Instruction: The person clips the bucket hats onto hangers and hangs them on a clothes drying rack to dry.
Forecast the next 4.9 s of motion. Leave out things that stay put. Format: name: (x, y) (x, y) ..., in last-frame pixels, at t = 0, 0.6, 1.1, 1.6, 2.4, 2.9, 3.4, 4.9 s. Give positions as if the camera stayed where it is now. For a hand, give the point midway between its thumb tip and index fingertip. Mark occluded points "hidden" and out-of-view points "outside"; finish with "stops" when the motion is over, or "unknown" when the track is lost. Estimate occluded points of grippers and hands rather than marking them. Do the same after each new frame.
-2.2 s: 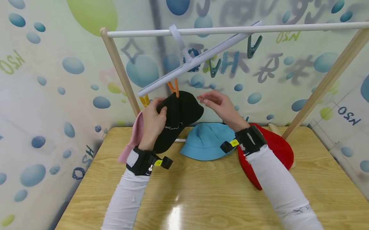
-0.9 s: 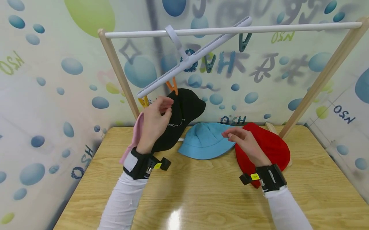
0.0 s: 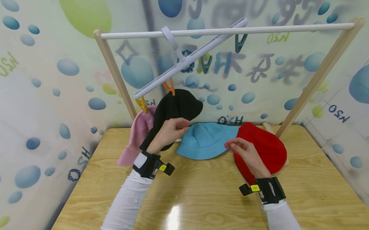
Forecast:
left hand: (185, 126) (185, 132) (185, 134) (188, 134) (188, 133) (185, 131) (186, 129) (196, 128)
right hand: (226, 144) (232, 155) (237, 162) (240, 165) (237, 167) (235, 168) (234, 168) (232, 169)

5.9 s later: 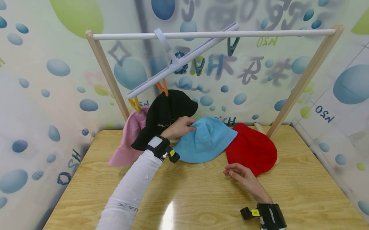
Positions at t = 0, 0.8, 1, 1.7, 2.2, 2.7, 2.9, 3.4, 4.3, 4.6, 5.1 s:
light blue bucket hat: (205, 139) (204, 139) (203, 139) (202, 135) (198, 136) (199, 136) (199, 136) (197, 138) (196, 138) (195, 137) (194, 135)
left hand: (194, 129) (194, 130) (194, 129) (195, 123) (192, 125) (191, 126) (190, 126) (188, 127) (189, 126) (189, 125) (188, 122)
right hand: (224, 170) (223, 171) (223, 171) (221, 153) (212, 119) (206, 80) (204, 72) (202, 62) (202, 71) (201, 75) (199, 78)

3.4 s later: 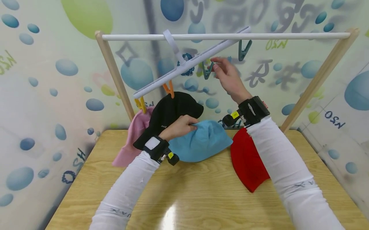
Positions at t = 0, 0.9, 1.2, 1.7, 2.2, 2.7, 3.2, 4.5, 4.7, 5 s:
light blue bucket hat: (203, 141) (202, 141) (200, 139) (200, 138) (197, 134) (197, 130) (200, 127) (201, 118) stops
left hand: (194, 129) (194, 128) (194, 127) (194, 124) (192, 120) (191, 116) (192, 111) (192, 102) stops
right hand: (210, 63) (209, 73) (209, 77) (207, 80) (207, 84) (205, 82) (201, 81) (202, 83) (205, 82) (209, 83)

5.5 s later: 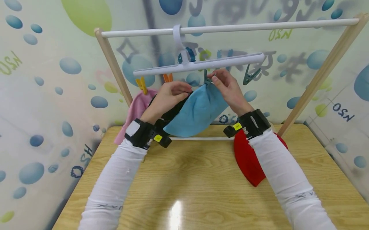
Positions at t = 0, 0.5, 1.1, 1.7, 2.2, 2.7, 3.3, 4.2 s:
light blue bucket hat: (200, 111) (205, 110) (209, 107) stops
left hand: (186, 92) (186, 91) (189, 103) (186, 109) (191, 117) (197, 124) (207, 133) (210, 133)
right hand: (210, 78) (217, 76) (231, 87) (248, 103) (260, 111) (272, 117) (279, 125) (289, 138)

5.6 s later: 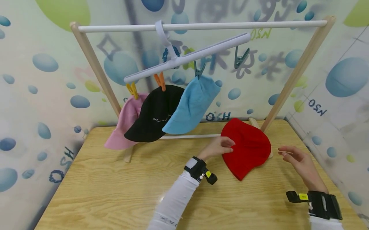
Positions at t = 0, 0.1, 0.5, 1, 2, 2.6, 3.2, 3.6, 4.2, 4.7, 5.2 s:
red bucket hat: (246, 147) (246, 147) (245, 146) (237, 143) (229, 143) (225, 141) (221, 139) (220, 137) (219, 130) (218, 128) (216, 126)
left hand: (230, 147) (235, 151) (246, 164) (237, 167) (225, 161) (222, 156) (217, 145) (215, 139) (211, 131) (209, 129) (206, 126)
right hand: (278, 151) (278, 152) (277, 152) (276, 153) (270, 154) (268, 144) (264, 128) (263, 116) (258, 101) (257, 83) (253, 60)

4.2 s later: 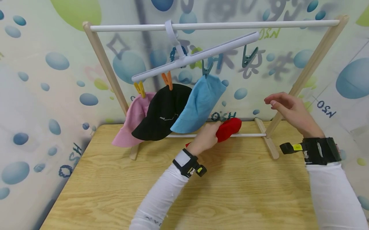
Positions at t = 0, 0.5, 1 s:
right hand: (266, 101) (265, 83) (262, 59)

